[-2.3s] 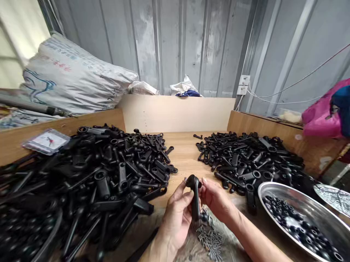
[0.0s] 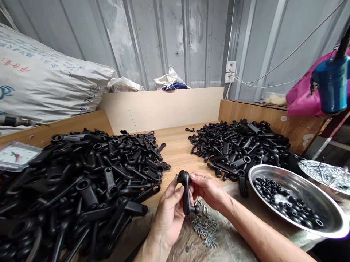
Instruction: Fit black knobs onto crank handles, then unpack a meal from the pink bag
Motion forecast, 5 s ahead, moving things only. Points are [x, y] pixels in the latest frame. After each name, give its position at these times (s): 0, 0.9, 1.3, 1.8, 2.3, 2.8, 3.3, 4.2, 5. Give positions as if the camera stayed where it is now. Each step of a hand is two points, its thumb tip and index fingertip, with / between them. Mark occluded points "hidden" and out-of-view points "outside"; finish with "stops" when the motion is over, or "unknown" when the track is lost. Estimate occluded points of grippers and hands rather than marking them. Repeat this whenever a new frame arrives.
black crank handle with knob: [186, 193] [189, 195] [193, 198] [182, 186] [181, 181] [182, 181] [193, 192] [182, 188] [189, 184]
left hand: [188, 188]/[184, 178] [193, 191]/[185, 180] [197, 191]/[185, 180] [185, 184]/[172, 174] [185, 186]/[170, 172] [184, 186]/[171, 171] [197, 203]/[185, 181] [175, 183]/[168, 174] [177, 181]/[170, 171]
right hand: [190, 174]/[188, 186] [191, 175]/[190, 186] [191, 178]/[193, 187] [191, 182]/[185, 187] [188, 189]/[190, 190] [189, 186]/[191, 187] [195, 193]/[186, 193] [190, 204]/[186, 203] [194, 183]/[190, 197]

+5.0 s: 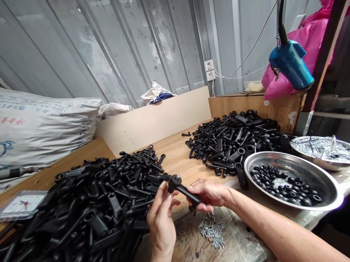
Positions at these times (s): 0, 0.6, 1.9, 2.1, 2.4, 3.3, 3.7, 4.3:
black crank handle with knob: [184, 191] [178, 185] [191, 185] [193, 187] [195, 192] [194, 196] [206, 167] [207, 167]
left hand: [171, 192]/[166, 183] [173, 192]/[164, 183] [177, 196]/[176, 188] [179, 196]/[179, 189] [184, 198]/[186, 192] [184, 196]/[187, 195] [180, 194]/[181, 193] [177, 194]/[179, 192]
right hand: [187, 189]/[189, 203] [191, 183]/[191, 187] [195, 171]/[201, 179] [195, 173]/[200, 181] [196, 175]/[203, 183] [196, 179]/[202, 187] [203, 160]/[204, 162] [207, 154]/[206, 155]

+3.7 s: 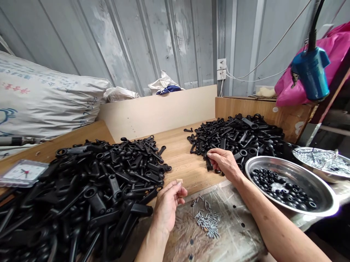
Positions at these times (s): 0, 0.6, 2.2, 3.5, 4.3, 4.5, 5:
black crank handle with knob: [209, 162] [210, 162] [193, 174] [186, 183] [195, 186] [195, 184] [190, 179]
left hand: [183, 184]/[182, 184] [180, 183]/[180, 182] [175, 179]/[184, 179] [173, 183]/[173, 173] [186, 185]/[187, 180] [193, 188]/[195, 183] [190, 191]/[181, 176]
right hand: [207, 155]/[207, 157] [211, 151]/[210, 151] [207, 164]/[204, 165] [194, 182]/[194, 179] [195, 173]/[196, 170] [196, 170]/[198, 168] [198, 173]/[194, 170]

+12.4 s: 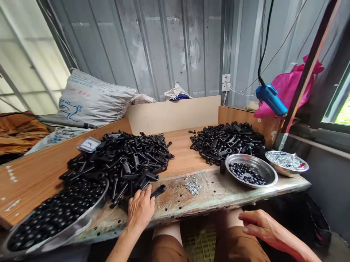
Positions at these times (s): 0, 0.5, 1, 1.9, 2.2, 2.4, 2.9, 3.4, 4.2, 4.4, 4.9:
black crank handle: [158, 191] [160, 176] [165, 160] [170, 169] [168, 165] [166, 169] [169, 170] [174, 165] [172, 167] stops
left hand: [149, 198]/[150, 187] [159, 178]/[158, 178] [167, 157]/[166, 160] [165, 171]/[171, 169] [162, 169]/[168, 167] [161, 171]/[167, 170] [169, 175]/[173, 173] [176, 170]/[175, 163] [181, 166]/[179, 172] [179, 168]/[177, 174] [177, 168]/[177, 172]
right hand: [245, 229]/[251, 230] [196, 180]/[197, 182] [191, 175]/[188, 175] unknown

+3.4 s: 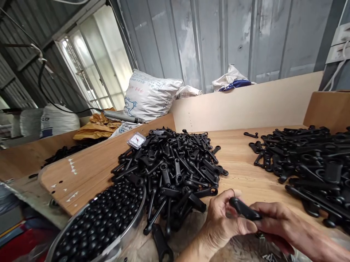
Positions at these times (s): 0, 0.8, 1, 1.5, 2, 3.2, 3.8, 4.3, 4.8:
black crank handle: [244, 210] [239, 208] [239, 209] [239, 210] [240, 212] [241, 207] [237, 206] [253, 231] [261, 229]
small round black knob: hidden [258, 211] [257, 213] [256, 213] [254, 211] [255, 207] [248, 207] [265, 228] hidden
left hand: [257, 231]/[242, 198] [258, 214]/[248, 218] [251, 213]/[244, 218] [247, 211]/[243, 213] [247, 210]/[241, 206] [240, 204]/[237, 193] [249, 215]/[245, 220] [278, 252]/[268, 256] [276, 239]/[269, 250]
right hand: [252, 224]/[254, 232] [256, 217]/[254, 215] [255, 222]/[254, 218] [256, 219]/[245, 218] [258, 207]/[254, 224] [258, 197]/[258, 229] [263, 213]/[248, 198] [268, 238]/[242, 219] [256, 221]/[256, 222]

